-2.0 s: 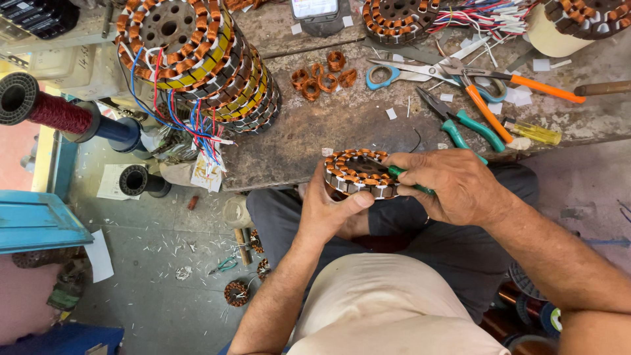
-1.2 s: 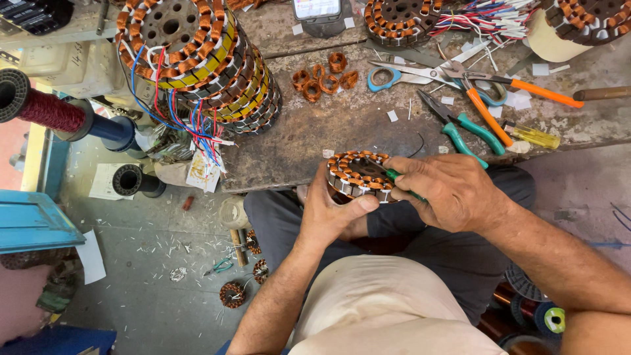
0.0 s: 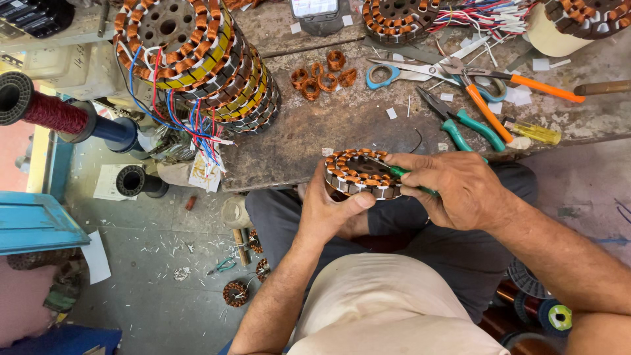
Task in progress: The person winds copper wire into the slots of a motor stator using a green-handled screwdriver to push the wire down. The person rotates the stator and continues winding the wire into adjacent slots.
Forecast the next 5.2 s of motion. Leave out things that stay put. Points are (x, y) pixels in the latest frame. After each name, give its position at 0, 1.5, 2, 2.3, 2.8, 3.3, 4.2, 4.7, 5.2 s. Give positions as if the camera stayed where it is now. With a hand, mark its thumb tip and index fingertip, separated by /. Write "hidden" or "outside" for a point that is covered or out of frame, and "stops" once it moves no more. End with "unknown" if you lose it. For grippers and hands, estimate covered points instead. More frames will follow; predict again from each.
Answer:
green-handled screwdriver: (398, 173) (401, 170) (401, 168) (410, 151) (417, 144) (412, 139) (406, 126) stops
left hand: (371, 201)/(348, 159) (370, 199)/(351, 159) (369, 198)/(350, 159) (373, 199)/(353, 160) (373, 203)/(352, 161) (374, 209)/(353, 160) stops
right hand: (401, 190)/(415, 177) (403, 187)/(415, 175) (404, 188)/(413, 173) (411, 158)/(423, 142) (425, 145)/(435, 128) (419, 137)/(429, 122) (417, 107)/(411, 101) stops

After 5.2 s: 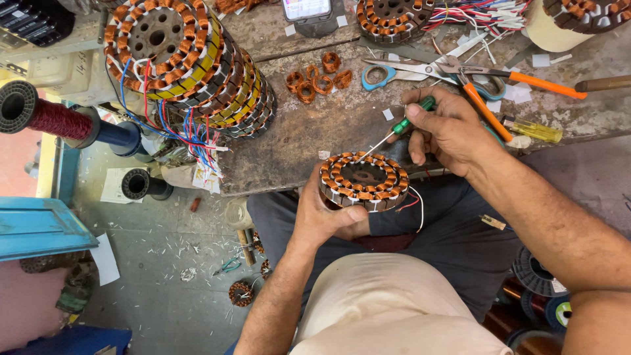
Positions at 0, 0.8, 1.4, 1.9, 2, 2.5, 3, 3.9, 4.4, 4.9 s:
green-handled screwdriver: (400, 127) (399, 139) (359, 155) (392, 126) (389, 128) (427, 132) (411, 135) (407, 135) (396, 122) (397, 120)
left hand: (364, 216)/(346, 164) (369, 239)/(346, 162) (368, 233)/(345, 162) (367, 233)/(346, 159) (367, 233)/(347, 160) (365, 215)/(347, 163) (362, 225)/(347, 161) (362, 228)/(346, 163) stops
right hand: (411, 108)/(407, 102) (381, 157)/(375, 146) (357, 172)/(357, 160) (375, 150)/(362, 133) (381, 149)/(364, 128) (442, 120)/(436, 114) (402, 141)/(418, 117) (400, 143)/(414, 118) (391, 119)/(396, 100) (388, 113)/(392, 99)

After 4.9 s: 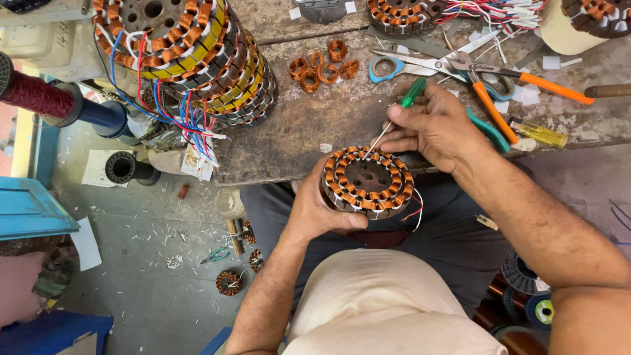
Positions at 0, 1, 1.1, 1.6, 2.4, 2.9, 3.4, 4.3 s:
copper-wound motor stator: (368, 181) (368, 173) (366, 173) (368, 173) (364, 170) stops
green-handled screwdriver: (398, 112) (408, 158) (401, 159) (388, 121) (413, 165) (409, 162) (404, 165) (404, 170)
left hand: (364, 225)/(346, 153) (369, 204)/(348, 157) (368, 204)/(349, 157) (369, 203)/(351, 155) (368, 200)/(349, 153) (365, 199)/(348, 154) stops
right hand: (390, 104)/(394, 90) (406, 163)/(422, 148) (398, 166)/(416, 149) (377, 132)/(392, 105) (411, 177)/(418, 163) (410, 175)/(414, 160) (407, 179)/(407, 165) (403, 184)/(401, 167)

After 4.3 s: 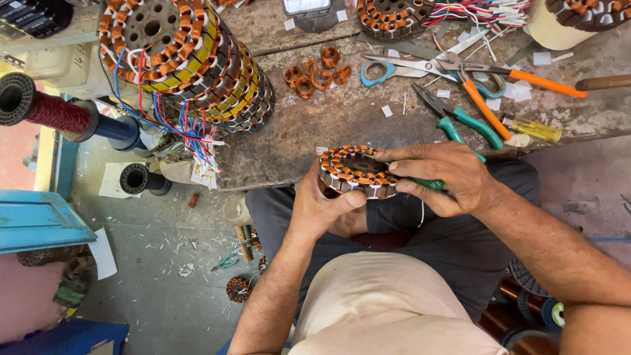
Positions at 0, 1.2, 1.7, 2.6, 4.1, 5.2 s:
green-handled screwdriver: (399, 172) (401, 171) (401, 168) (406, 148) (401, 169) (396, 133)
right hand: (399, 186)/(396, 168) (405, 189)/(401, 172) (405, 183)/(400, 164) (410, 156)/(409, 142) (396, 181)/(393, 164) (391, 143)/(396, 129)

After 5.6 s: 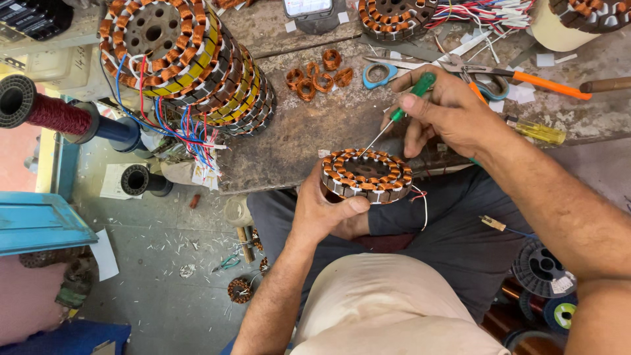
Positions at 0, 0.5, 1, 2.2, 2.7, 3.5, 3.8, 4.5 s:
green-handled screwdriver: (399, 112) (401, 126) (407, 145) (394, 174) (403, 156) (394, 178) stops
right hand: (406, 97)/(400, 89) (407, 117)/(404, 105) (406, 153)/(416, 130) (388, 182)/(389, 166) (403, 166)/(405, 150) (398, 197)/(392, 177) stops

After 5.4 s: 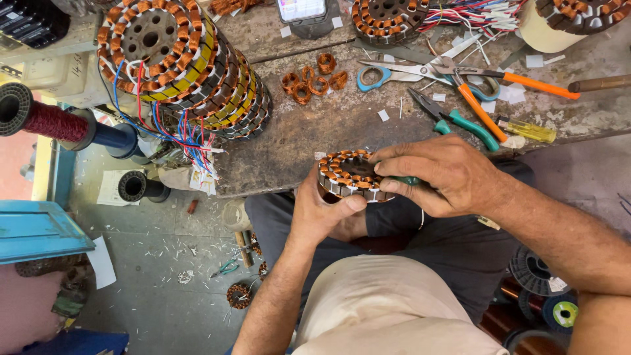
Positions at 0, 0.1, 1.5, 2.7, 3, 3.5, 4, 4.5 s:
copper-wound motor stator: (358, 176) (359, 175) (366, 179) (366, 180) (367, 179) (368, 179) (372, 178) (378, 174)
green-handled screwdriver: (392, 176) (394, 173) (402, 117) (395, 171) (380, 154) (399, 115) (434, 128) (425, 140)
left hand: (364, 201)/(345, 161) (364, 202)/(345, 161) (366, 214)/(349, 159) (368, 211)/(351, 162) (370, 211)/(351, 161) (372, 213)/(352, 161) (378, 212)/(355, 158) (387, 205)/(357, 157)
right hand: (389, 187)/(383, 167) (389, 184)/(384, 167) (412, 97)/(400, 109) (397, 189)/(397, 169) (374, 170)/(373, 149) (397, 111)/(398, 94) (417, 141)/(429, 118) (402, 151)/(413, 140)

